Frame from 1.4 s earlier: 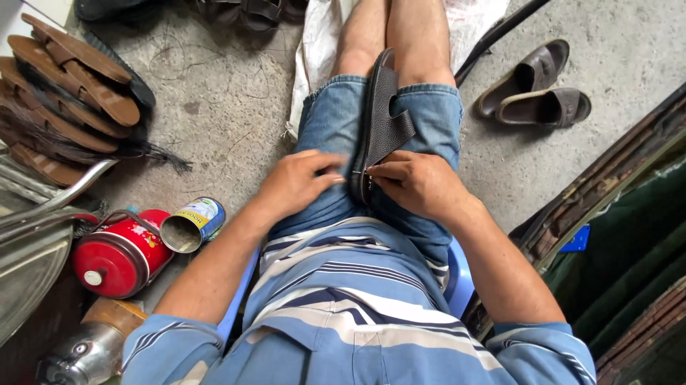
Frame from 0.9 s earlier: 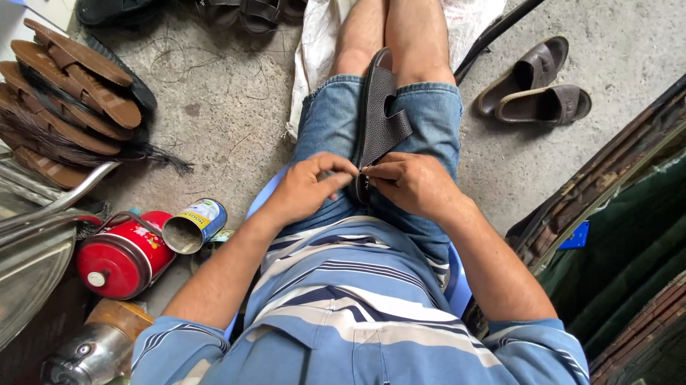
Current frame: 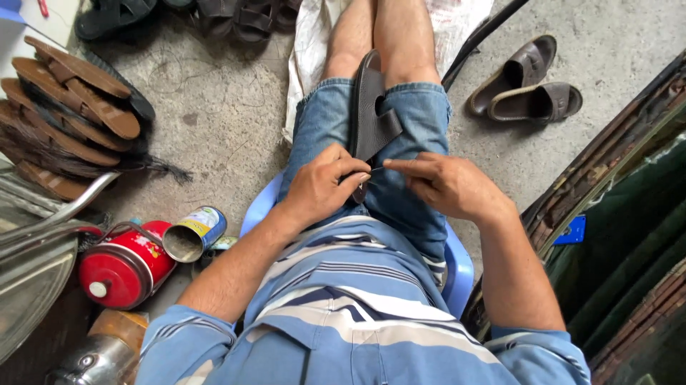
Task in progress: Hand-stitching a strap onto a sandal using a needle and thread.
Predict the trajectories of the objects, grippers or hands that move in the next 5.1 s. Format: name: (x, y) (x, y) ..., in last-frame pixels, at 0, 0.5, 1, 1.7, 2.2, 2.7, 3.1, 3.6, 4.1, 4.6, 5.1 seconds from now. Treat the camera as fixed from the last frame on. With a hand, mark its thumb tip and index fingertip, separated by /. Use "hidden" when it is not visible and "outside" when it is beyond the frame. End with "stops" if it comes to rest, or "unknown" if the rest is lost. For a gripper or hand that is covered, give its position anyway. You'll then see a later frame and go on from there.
stitching awl needle: (383, 168) (367, 175) (373, 169) (381, 160) (376, 167) (382, 166) (422, 186) (378, 172) (374, 171) stops
left hand: (367, 179)/(371, 168) (352, 196)/(353, 191) (328, 180)/(331, 159) (304, 189)/(326, 195) (326, 176)/(334, 167) (351, 187)/(355, 156) (367, 198)/(367, 151) (364, 196)/(368, 148) (362, 197)/(366, 148) (366, 194)/(369, 149) (365, 192)/(368, 146)
right hand: (408, 186)/(387, 161) (365, 180)/(375, 182) (572, 116)/(552, 105) (374, 162)/(375, 156) (373, 178)/(375, 173) (396, 177)/(385, 163) (439, 204)/(422, 185) (396, 178)/(380, 169) (397, 181)/(374, 169) (395, 184)/(371, 173) (382, 179)/(370, 171)

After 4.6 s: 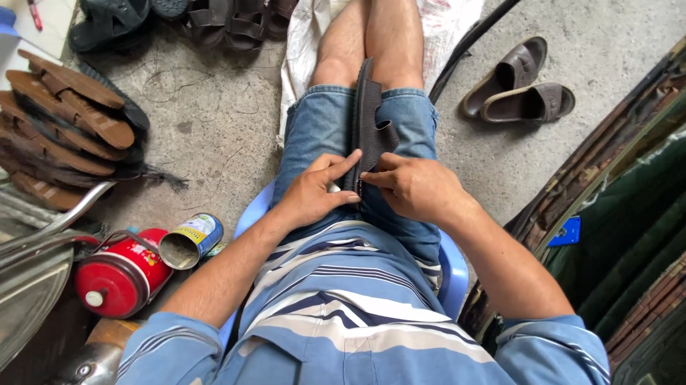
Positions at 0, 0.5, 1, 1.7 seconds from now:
left hand: (357, 200)/(359, 154) (356, 197)/(358, 151) (329, 206)/(335, 198) (344, 193)/(339, 173)
right hand: (385, 189)/(361, 178) (372, 184)/(360, 176) (373, 191)/(368, 183) (371, 193)/(364, 184)

